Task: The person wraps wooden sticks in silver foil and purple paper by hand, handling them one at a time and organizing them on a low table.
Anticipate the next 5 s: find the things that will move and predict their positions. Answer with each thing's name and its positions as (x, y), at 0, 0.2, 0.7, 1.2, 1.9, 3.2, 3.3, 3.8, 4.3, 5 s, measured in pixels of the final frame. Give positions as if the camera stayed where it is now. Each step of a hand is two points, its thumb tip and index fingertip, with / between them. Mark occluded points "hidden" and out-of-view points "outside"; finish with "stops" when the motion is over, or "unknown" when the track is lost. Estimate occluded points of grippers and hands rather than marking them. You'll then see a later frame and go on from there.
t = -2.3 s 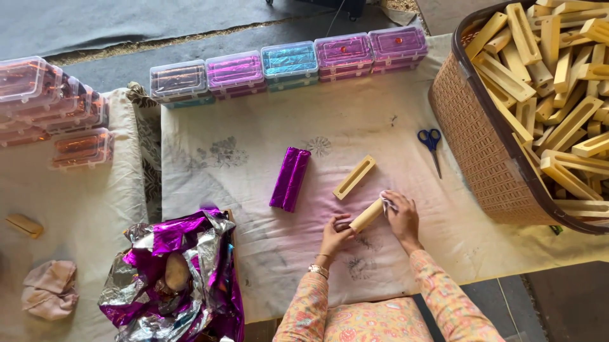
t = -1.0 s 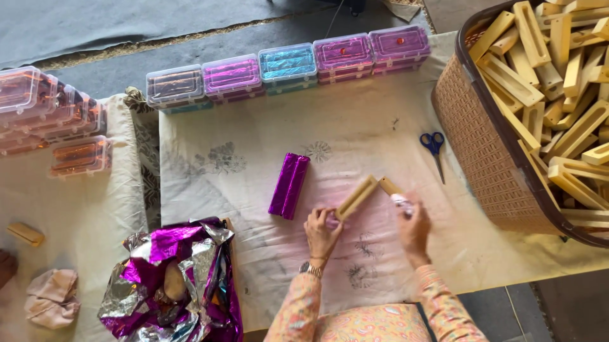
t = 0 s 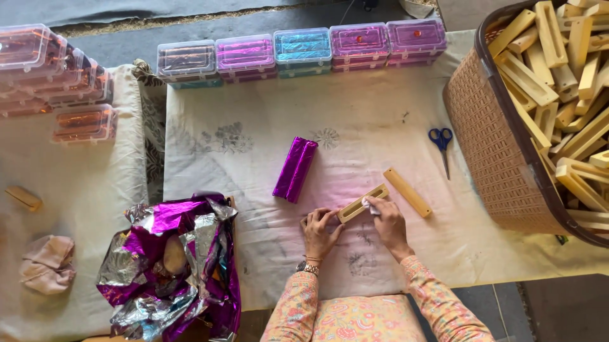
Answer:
small pink-white wiping cloth: (371, 205) (342, 214) (374, 198) (356, 212) (356, 213) (361, 198) (342, 214) (343, 213) (368, 206) (351, 208)
right hand: (373, 215)/(364, 201) (358, 223)/(347, 204) (375, 211)/(368, 195) (362, 224)/(353, 210) (360, 223)/(354, 210) (360, 211)/(356, 197) (348, 223)/(341, 207) (350, 220)/(345, 204) (361, 213)/(362, 198) (358, 220)/(349, 203)

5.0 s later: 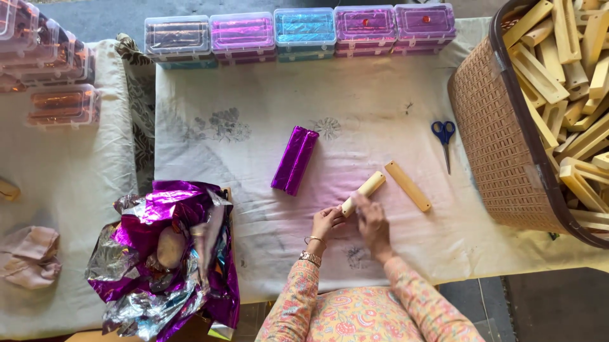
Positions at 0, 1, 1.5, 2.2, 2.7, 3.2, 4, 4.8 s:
small pink-white wiping cloth: (356, 199) (381, 180) (368, 187) (370, 186) (347, 208) (365, 192) (349, 210) (357, 212)
left hand: (339, 205)/(343, 208) (338, 203)/(343, 207) (338, 204)/(344, 207) (338, 204)/(344, 206) (337, 204)/(343, 206) (338, 204)/(344, 205) (339, 204)/(345, 205) (354, 220)/(351, 205)
right hand: (362, 211)/(354, 194) (380, 189)/(375, 174) (371, 200)/(363, 185) (377, 200)/(366, 184) (358, 217)/(348, 200) (369, 201)/(363, 186) (358, 221)/(347, 205) (361, 219)/(357, 204)

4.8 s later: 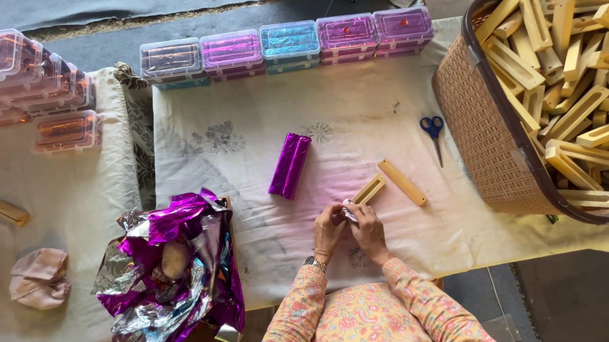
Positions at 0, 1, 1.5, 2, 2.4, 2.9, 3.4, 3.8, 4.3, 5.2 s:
wooden stick half with rounded back: (402, 182) (402, 182) (402, 182) (402, 182) (402, 182) (400, 175) (351, 202) (350, 202) (351, 203) (356, 203)
wooden stick half with long groove: (364, 196) (365, 197) (363, 198) (363, 195) (362, 199) (361, 199) (352, 207) (351, 207) (352, 207) (357, 207)
small pink-white wiping cloth: (349, 211) (368, 197) (375, 189) (374, 190) (439, 173) (426, 186) stops
left hand: (348, 220)/(343, 205) (351, 217)/(341, 202) (351, 217)/(341, 203) (350, 216)/(341, 204) (343, 215)/(340, 205) (338, 214)/(332, 192) (333, 215)/(329, 191) (332, 213)/(331, 197) (332, 214)/(331, 200) (247, 250)/(240, 242)
right hand: (354, 218)/(349, 203) (370, 200)/(366, 193) (377, 193)/(372, 186) (375, 194)/(372, 185) (437, 177)/(444, 164) (399, 186)/(406, 175) (364, 208)/(359, 192) (368, 210)/(361, 190) stops

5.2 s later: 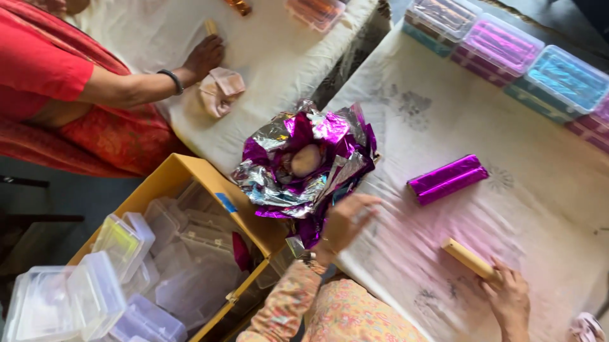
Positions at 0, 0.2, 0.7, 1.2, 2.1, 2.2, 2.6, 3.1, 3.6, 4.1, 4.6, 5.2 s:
wooden stick half with rounded back: (474, 262) (475, 261) (471, 266) (480, 267) (486, 264) stops
wooden stick half with long groove: (471, 266) (473, 265) (470, 270) (478, 270) (484, 268) stops
left hand: (377, 210)/(377, 200) (299, 165)/(299, 162) (302, 152)/(297, 147) (351, 169)/(339, 138) (344, 238)/(343, 218) (338, 230)/(335, 206) (343, 216)/(334, 208) (330, 200)/(326, 198) (338, 203)/(334, 196) (348, 209)/(340, 190) (353, 203)/(350, 198) (346, 199)/(337, 189)
right hand: (480, 281)/(493, 257) (481, 280)/(496, 258) (464, 280)/(509, 260) (433, 258)/(442, 241) (348, 212)/(347, 192) (350, 213)/(352, 193) (369, 202)/(367, 186) (368, 203)/(369, 188) (359, 206)/(371, 201) (366, 202)/(369, 200) (368, 198)/(362, 194) (365, 206)/(367, 194)

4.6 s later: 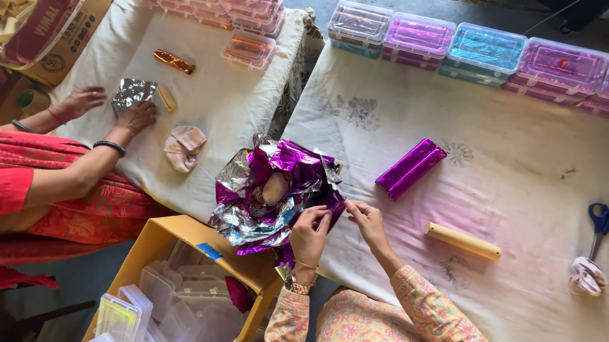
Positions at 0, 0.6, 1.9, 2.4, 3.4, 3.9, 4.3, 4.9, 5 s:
left hand: (330, 215)/(326, 211) (327, 212)/(316, 204) (289, 197)/(268, 177) (288, 192)/(267, 177) (266, 171)/(258, 173) (261, 172)/(253, 171) (284, 194)/(264, 181) (290, 196)/(265, 182) (295, 194)/(270, 180)
right hand: (349, 205)/(343, 202) (348, 213)/(347, 201) (313, 227)/(321, 223) (313, 218)/(314, 211) (296, 231)/(295, 208) (295, 231)/(293, 206) (297, 183)/(299, 166) (301, 193)/(304, 164) (303, 193)/(304, 165)

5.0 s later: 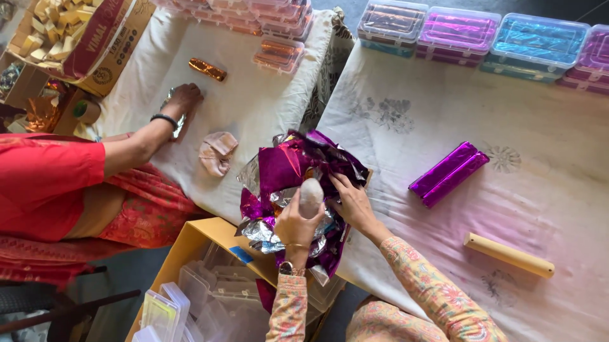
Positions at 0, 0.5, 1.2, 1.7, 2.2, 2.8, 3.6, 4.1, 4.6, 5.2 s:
wooden stick half with rounded back: (510, 255) (510, 255) (510, 255) (510, 255) (510, 255) (510, 255) (510, 255) (562, 256) (542, 253) (553, 255)
wooden stick half with long groove: (508, 259) (508, 259) (508, 259) (508, 259) (508, 259) (508, 259) (508, 259) (559, 260) (537, 257) (549, 260)
purple and silver foil sheet: hidden hidden (374, 219) (339, 263) (347, 273) (471, 274) (511, 266) (470, 239) (440, 190) (516, 222)
left hand: (322, 202)/(297, 188) (325, 200)/(303, 186) (319, 200)/(298, 194) (318, 200)/(295, 185) (311, 196)/(290, 185) (467, 264)/(465, 228) (473, 244)/(480, 240) (430, 203)/(443, 211) (468, 214)/(470, 213) (524, 293)/(535, 267)
right hand: (330, 201)/(331, 172) (342, 191)/(344, 175) (422, 178)/(423, 166) (346, 240)/(334, 226) (371, 250)/(342, 224) (503, 239)/(507, 218) (591, 256)/(596, 246) (565, 252)/(570, 245) (544, 268)/(550, 247) (555, 271)/(569, 251)

